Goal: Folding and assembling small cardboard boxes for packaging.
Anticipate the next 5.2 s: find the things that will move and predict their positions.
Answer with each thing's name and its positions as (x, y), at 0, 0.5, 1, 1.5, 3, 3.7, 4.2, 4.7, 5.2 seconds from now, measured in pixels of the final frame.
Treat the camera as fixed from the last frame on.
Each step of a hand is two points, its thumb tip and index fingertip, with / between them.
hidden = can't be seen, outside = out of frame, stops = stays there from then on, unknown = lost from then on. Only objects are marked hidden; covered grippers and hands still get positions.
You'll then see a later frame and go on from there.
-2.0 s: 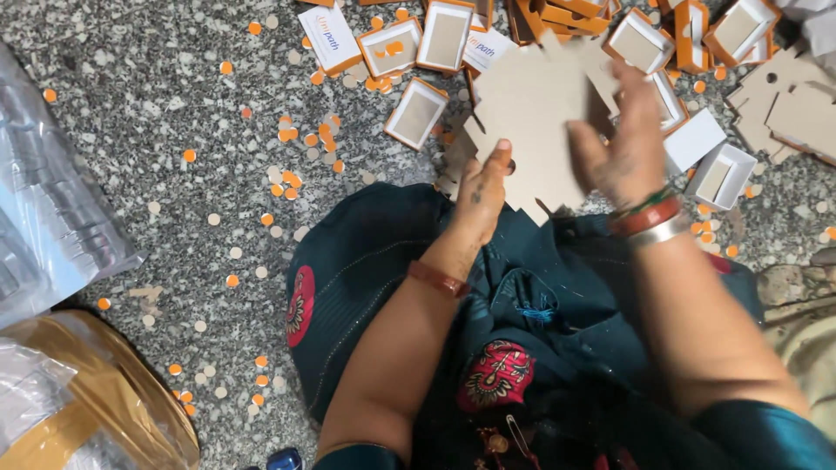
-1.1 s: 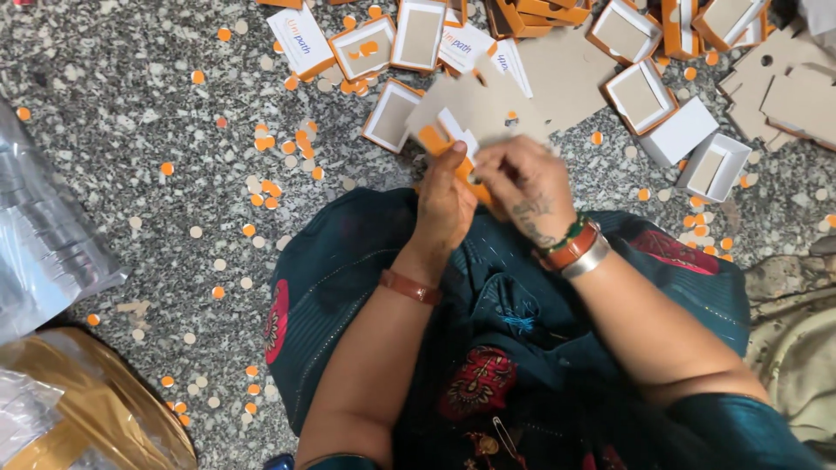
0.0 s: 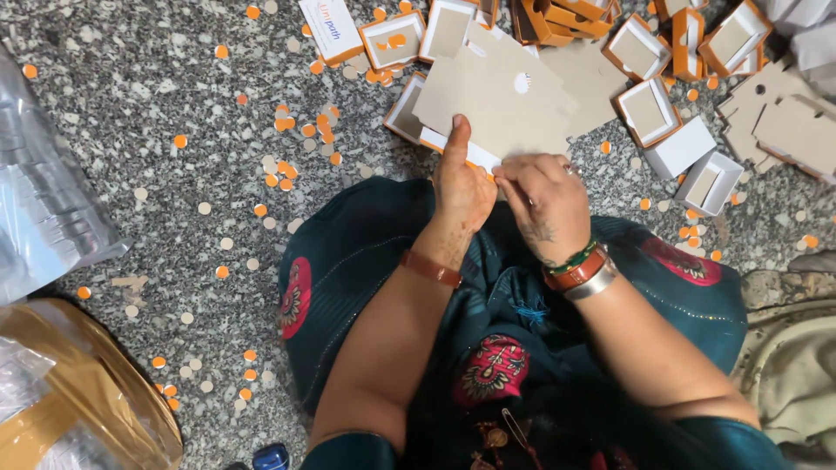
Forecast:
orange and white cardboard box folded from a blank: (496, 104) (515, 120) (526, 121) (513, 149) (494, 139) (488, 141) (482, 147) (508, 129) (537, 153)
left hand: (457, 121)/(480, 102) (508, 145)/(518, 123) (507, 119)/(533, 129) (512, 143)/(530, 125) (494, 124)/(479, 111) (491, 119)/(494, 113) (503, 134)/(494, 115) (513, 131)/(471, 71) (514, 159)/(519, 89)
right hand: (499, 182)/(502, 173) (508, 165)/(507, 155) (509, 180)/(500, 160) (574, 128)/(596, 92) (531, 148)/(540, 126) (518, 160)/(525, 139) (515, 170)/(524, 160) (528, 158)/(538, 140) (563, 162)/(560, 108)

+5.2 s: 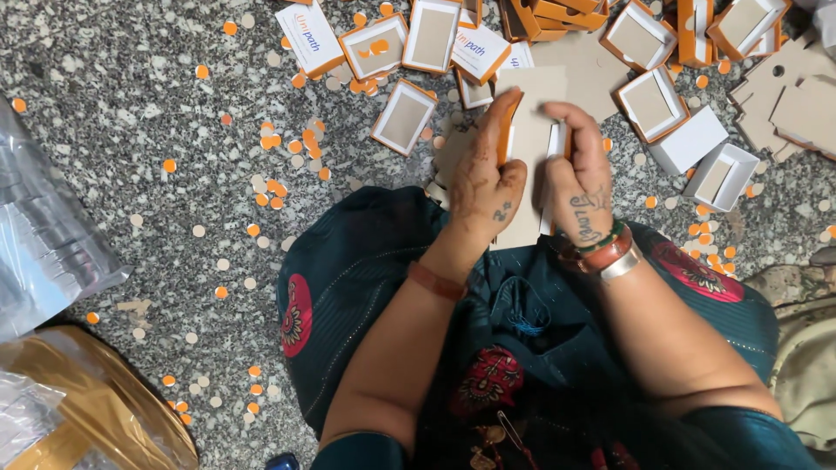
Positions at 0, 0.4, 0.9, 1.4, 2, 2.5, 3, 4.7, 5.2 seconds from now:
orange and white cardboard box folded from a blank: (530, 157) (529, 192) (539, 201) (530, 215) (517, 229) (506, 202) (498, 205) (558, 156) (543, 172)
left hand: (507, 163)/(509, 91) (526, 145)/(523, 138) (528, 160)/(527, 153) (519, 155)/(498, 129) (501, 182)/(511, 164) (504, 189)/(526, 129) (508, 156)/(514, 136) unknown
right hand: (559, 164)/(555, 108) (560, 155)/(550, 144) (562, 154)/(568, 139) (552, 155)/(570, 130) (535, 185)/(541, 179) (538, 181)/(556, 182) (535, 182)/(549, 178) (633, 144)/(624, 104) (618, 154)/(604, 118)

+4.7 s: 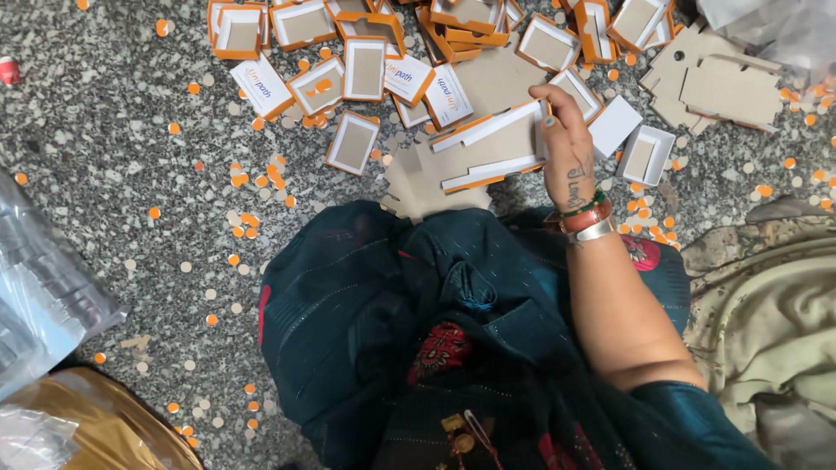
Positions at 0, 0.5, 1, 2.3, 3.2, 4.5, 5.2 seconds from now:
orange and white cardboard box folded from a blank: (491, 148) (480, 164) (433, 176) (454, 179) (467, 197) (470, 184) (466, 208)
right hand: (550, 126)/(536, 94) (538, 137)/(521, 109) (486, 155)/(474, 132) (463, 165)/(463, 134) (464, 170)/(465, 157) (487, 165)/(477, 139) (472, 162)/(482, 139)

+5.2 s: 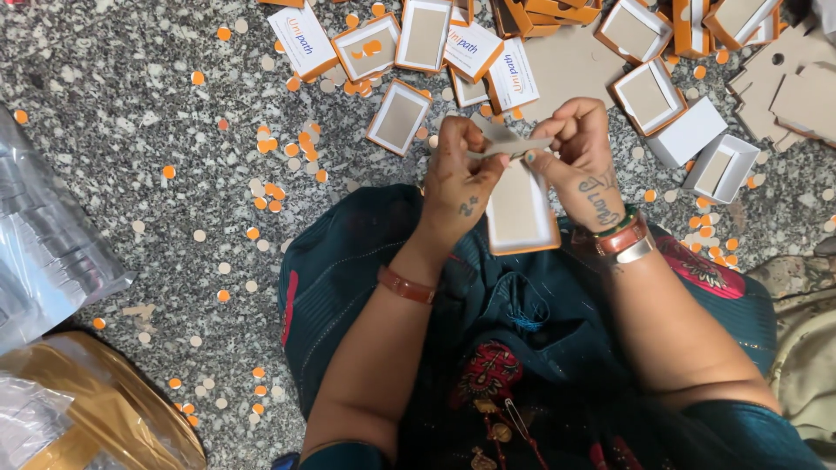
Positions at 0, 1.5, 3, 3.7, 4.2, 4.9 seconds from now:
orange and white cardboard box folded from a blank: (519, 202) (507, 187) (489, 157) (487, 160) (505, 179) hidden
left hand: (505, 151)/(483, 137) (496, 188)/(506, 129) (512, 185)/(521, 160) (513, 195)/(525, 166) (526, 213)/(528, 183) (444, 141)/(438, 121)
right hand: (533, 152)/(550, 127) (535, 169)/(545, 166) (532, 136)/(514, 120) (536, 144)/(517, 133) (524, 144)/(509, 137) (500, 185)/(519, 131)

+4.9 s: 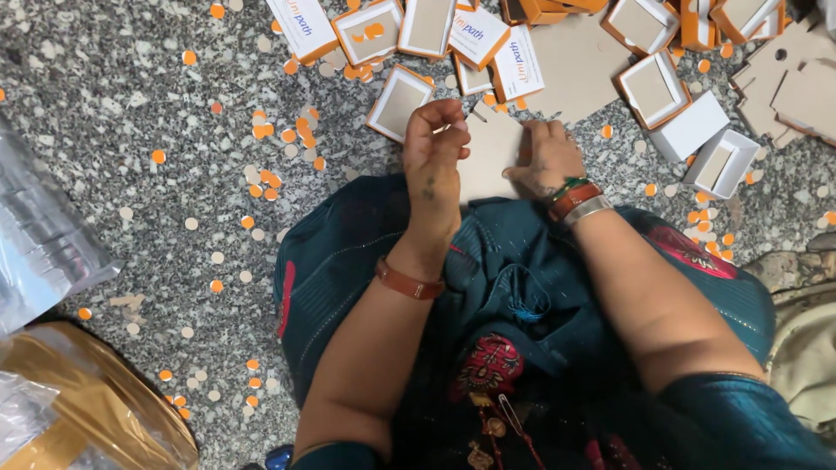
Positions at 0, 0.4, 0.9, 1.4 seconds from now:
flat die-cut cardboard blank: (489, 157) (492, 157) (488, 168) (509, 142)
right hand: (508, 177)/(530, 122) (504, 174)/(531, 132) (494, 177)/(507, 151) (538, 132)/(552, 109)

